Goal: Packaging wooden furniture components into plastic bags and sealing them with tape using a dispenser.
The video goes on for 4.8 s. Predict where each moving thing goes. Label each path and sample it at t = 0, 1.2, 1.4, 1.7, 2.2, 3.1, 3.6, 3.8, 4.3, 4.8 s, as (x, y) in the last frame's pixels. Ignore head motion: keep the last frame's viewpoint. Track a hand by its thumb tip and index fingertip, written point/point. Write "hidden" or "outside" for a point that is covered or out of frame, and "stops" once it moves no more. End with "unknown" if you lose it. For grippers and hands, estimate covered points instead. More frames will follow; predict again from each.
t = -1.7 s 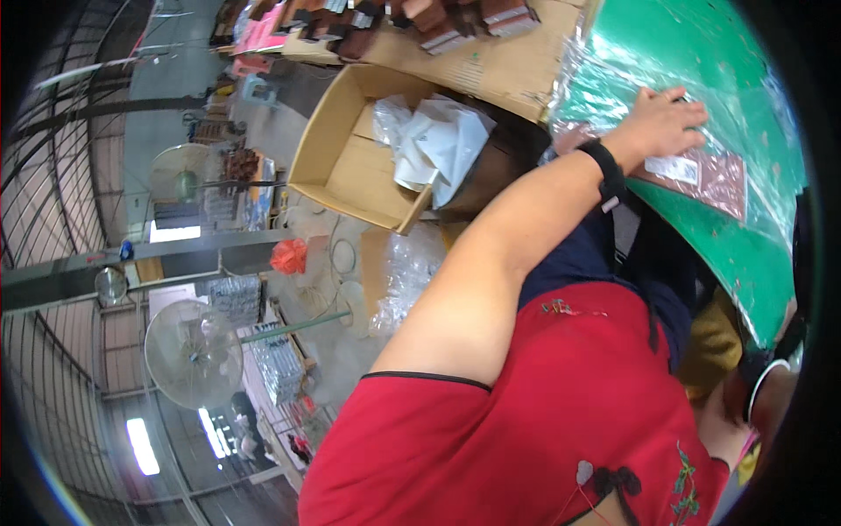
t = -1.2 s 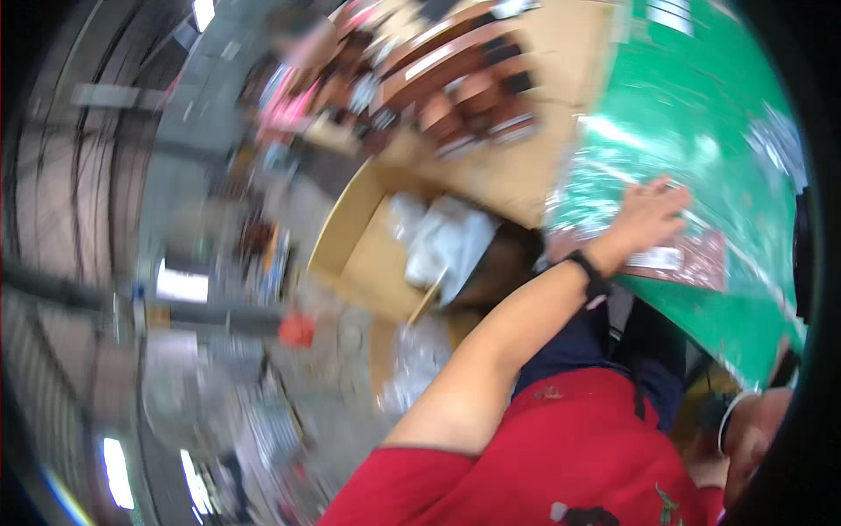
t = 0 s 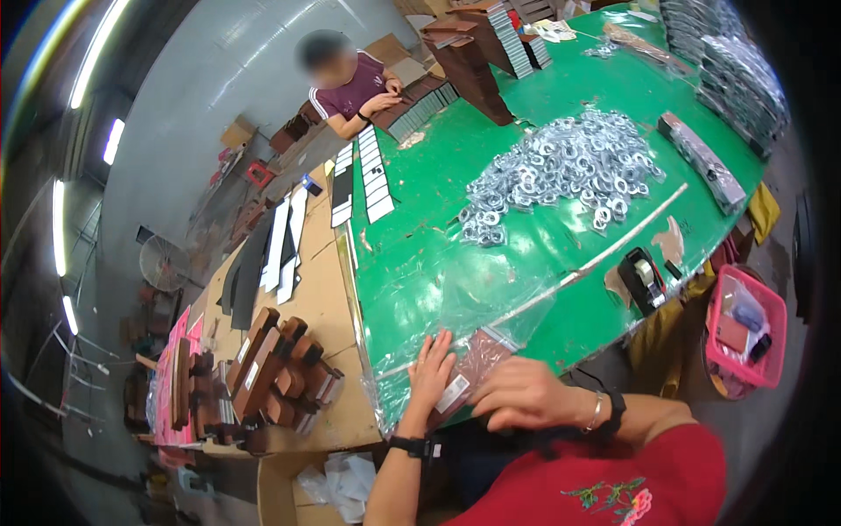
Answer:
clear plastic bag with brown wooden piece: (453, 375) (450, 380) (452, 373) (457, 368) (461, 359) (472, 369) (462, 372) (458, 378) (457, 370) (462, 364)
small packet of metal washers: hidden hidden hidden (488, 229) (539, 218) (526, 256) (463, 330) (441, 353) (449, 343) hidden
left hand: (454, 358)/(447, 334) (440, 363)/(438, 338) (443, 359)/(441, 334) (449, 355)/(443, 331) (456, 358)/(445, 330) (473, 291)/(477, 287) (471, 283)/(479, 258) (416, 357)/(415, 339) (451, 350)/(448, 334) (462, 347)/(456, 332)
right hand: (484, 429)/(488, 412) (532, 274)/(532, 263) (495, 231)/(503, 219) (494, 237)/(503, 230) (552, 224)/(543, 211) (527, 249)/(521, 251) (448, 328)/(444, 328) (459, 309)/(447, 311) (535, 289)/(527, 285) (544, 278)/(542, 286)

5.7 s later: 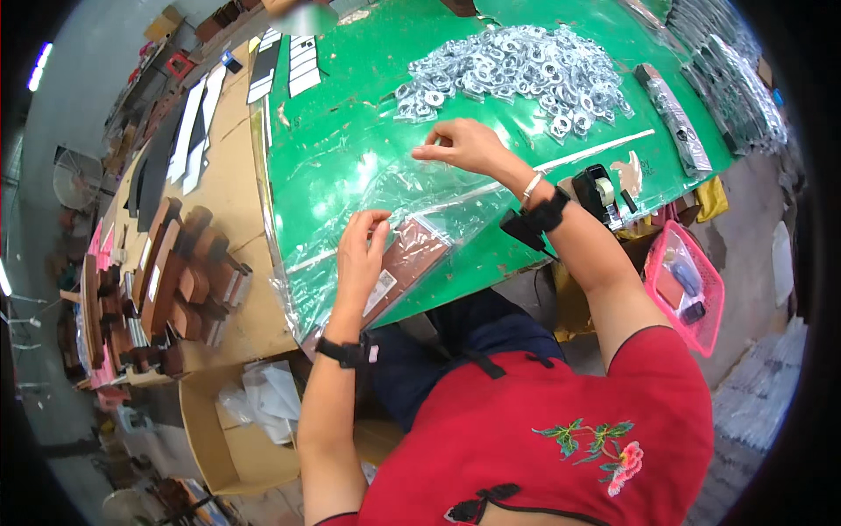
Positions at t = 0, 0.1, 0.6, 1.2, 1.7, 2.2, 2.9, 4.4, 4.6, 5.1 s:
clear plastic bag with brown wooden piece: (388, 260) (392, 263) (393, 259) (400, 257) (395, 249) (395, 240) (380, 259) (382, 258) (388, 249) (387, 249)
left hand: (383, 223)/(384, 213) (391, 221)/(390, 206) (393, 226)/(391, 197) (397, 224)/(392, 195) (393, 228)/(390, 200) (408, 223)/(401, 197) (392, 202)/(393, 174) (446, 263)/(444, 236) (445, 260)/(446, 230) (417, 248)/(426, 227)
right hand: (416, 159)/(437, 144) (410, 141)/(428, 129) (417, 121)/(417, 131) (500, 189)/(519, 185) (462, 189)/(487, 168) (463, 162)/(478, 165) (414, 196)/(426, 202) (412, 157)/(431, 150) (414, 158)/(431, 148) (422, 160)/(446, 163)

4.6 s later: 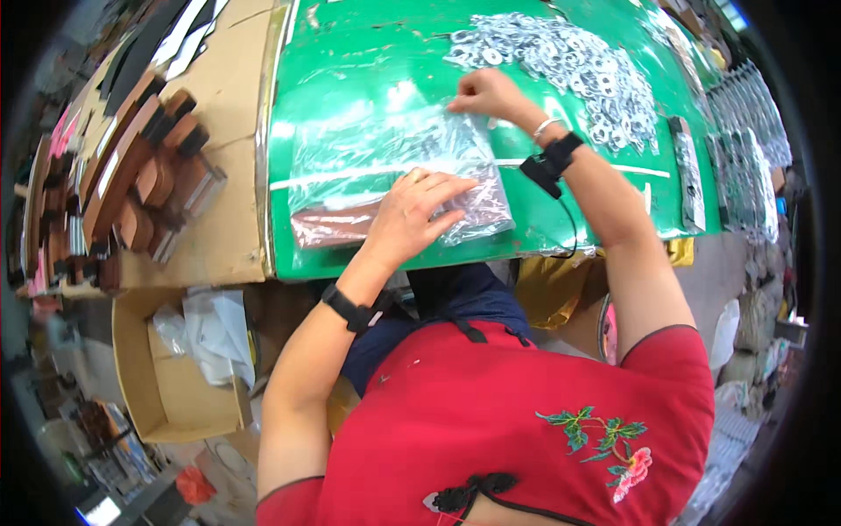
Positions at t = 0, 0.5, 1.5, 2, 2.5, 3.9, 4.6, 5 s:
clear plastic bag with brown wooden piece: (394, 191) (394, 191) (409, 207) (405, 210) (400, 198) (398, 196) (393, 204) (399, 203)
left hand: (460, 220)/(472, 190) (435, 199)/(453, 180) (431, 207)/(437, 194) (414, 208)/(420, 198) (457, 220)/(478, 172) (451, 234)/(454, 200) unknown
right hand: (448, 106)/(467, 103) (458, 111)/(476, 123) (500, 199)/(505, 190) (494, 227)/(499, 210) (494, 219)/(497, 200) (486, 215)/(487, 200) (489, 213)/(489, 203) (486, 226)/(487, 214)

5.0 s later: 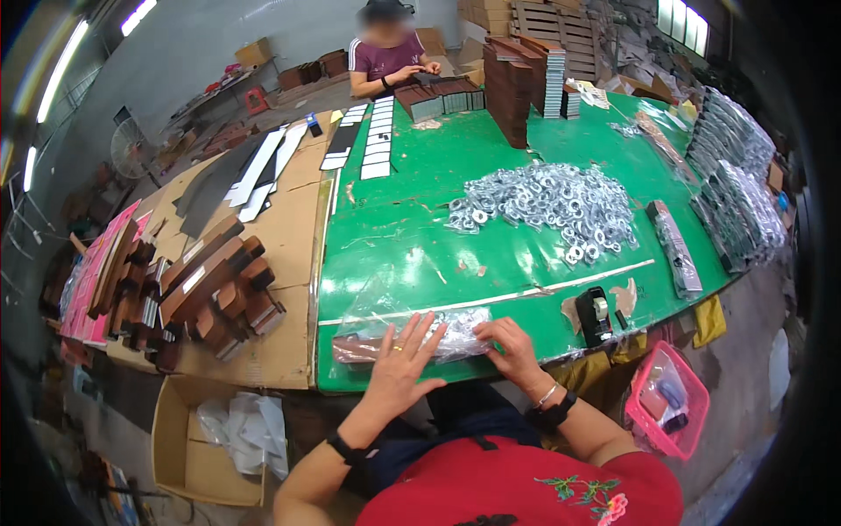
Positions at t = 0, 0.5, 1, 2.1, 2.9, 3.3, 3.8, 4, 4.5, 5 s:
clear plastic bag with brown wooden piece: (413, 337) (414, 336) (415, 338) (415, 340) (415, 359) (411, 353) (416, 355) (416, 355) (410, 362) (409, 354)
left hand: (439, 385)/(441, 328) (456, 367)/(452, 327) (449, 355)/(455, 332) (447, 366)/(453, 357) (461, 357)/(464, 334) (460, 336)/(461, 327) (456, 335)/(461, 329) (452, 336)/(462, 326) (454, 364)/(460, 340) (458, 364)/(459, 339)
right hand: (486, 352)/(483, 341) (488, 346)/(486, 335) (489, 349)/(483, 333) (480, 354)/(478, 350) (482, 339)/(489, 335) (474, 335)/(482, 323) (485, 335)/(487, 329) (483, 346)/(484, 333) (481, 361)/(477, 337) (478, 359)/(476, 335)

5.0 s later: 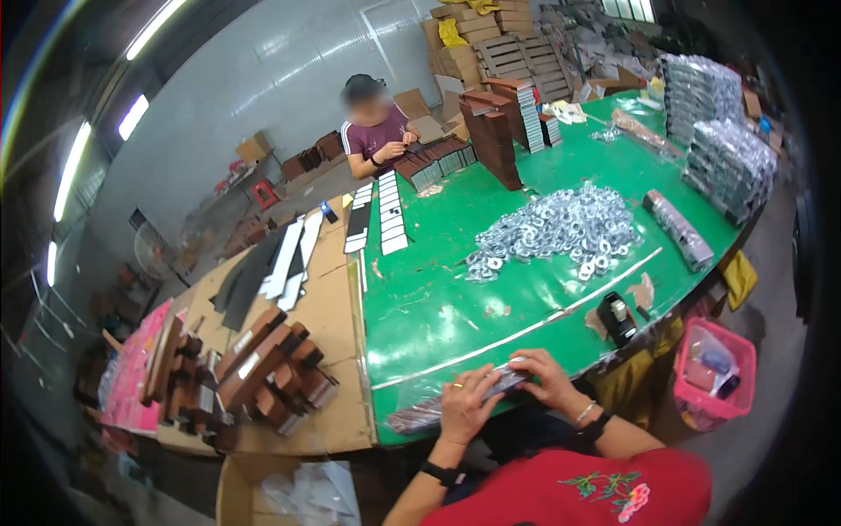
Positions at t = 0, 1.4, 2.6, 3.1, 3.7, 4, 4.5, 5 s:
clear plastic bag with brown wooden piece: (457, 397) (461, 402) (459, 400) (458, 400) (500, 369) (533, 360) (552, 349) (551, 350)
strip of clear tape: hidden hidden hidden hidden hidden hidden (624, 324) (635, 352)
left hand: (504, 396)/(500, 373) (504, 402)/(503, 370) (500, 403)/(499, 373) (499, 401)/(498, 372) (524, 375)/(528, 344) (559, 366)/(564, 335) (572, 363)/(579, 331) (571, 358)/(580, 327)
right hand: (522, 387)/(515, 366) (524, 395)/(516, 369) (519, 396)/(514, 370) (517, 395)/(513, 369) (598, 344)/(611, 315) (617, 339)/(635, 317) (624, 330)/(632, 320) (639, 352)/(637, 349)

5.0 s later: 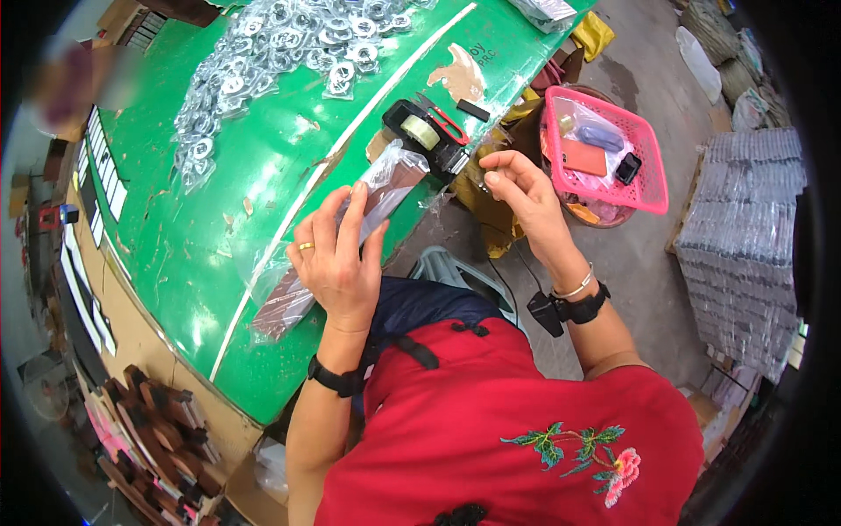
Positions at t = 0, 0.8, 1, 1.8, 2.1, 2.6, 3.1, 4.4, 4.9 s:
clear plastic bag with brown wooden piece: (336, 242) (318, 283) (320, 284) (326, 278) (321, 280) (309, 249) (303, 263) (253, 323) (265, 311)
strip of clear tape: (478, 178) (382, 232) (385, 230) (413, 225) (407, 215) (375, 184) hidden hidden hidden
left hand: (376, 227)/(362, 186) (364, 263)/(371, 237) (371, 260)/(381, 239) (375, 254)/(379, 239) (369, 255)/(365, 232) (349, 235)/(332, 202) (347, 270)/(349, 228) (250, 369)/(187, 357) (291, 386)/(224, 356)
right hand: (487, 179)/(481, 170) (396, 232)/(402, 234) (392, 219)/(401, 222) (412, 238)/(425, 204) (404, 223)/(422, 200) (375, 196)/(386, 142) (398, 230)/(381, 193) (276, 270)/(228, 204) (251, 229)/(258, 230)

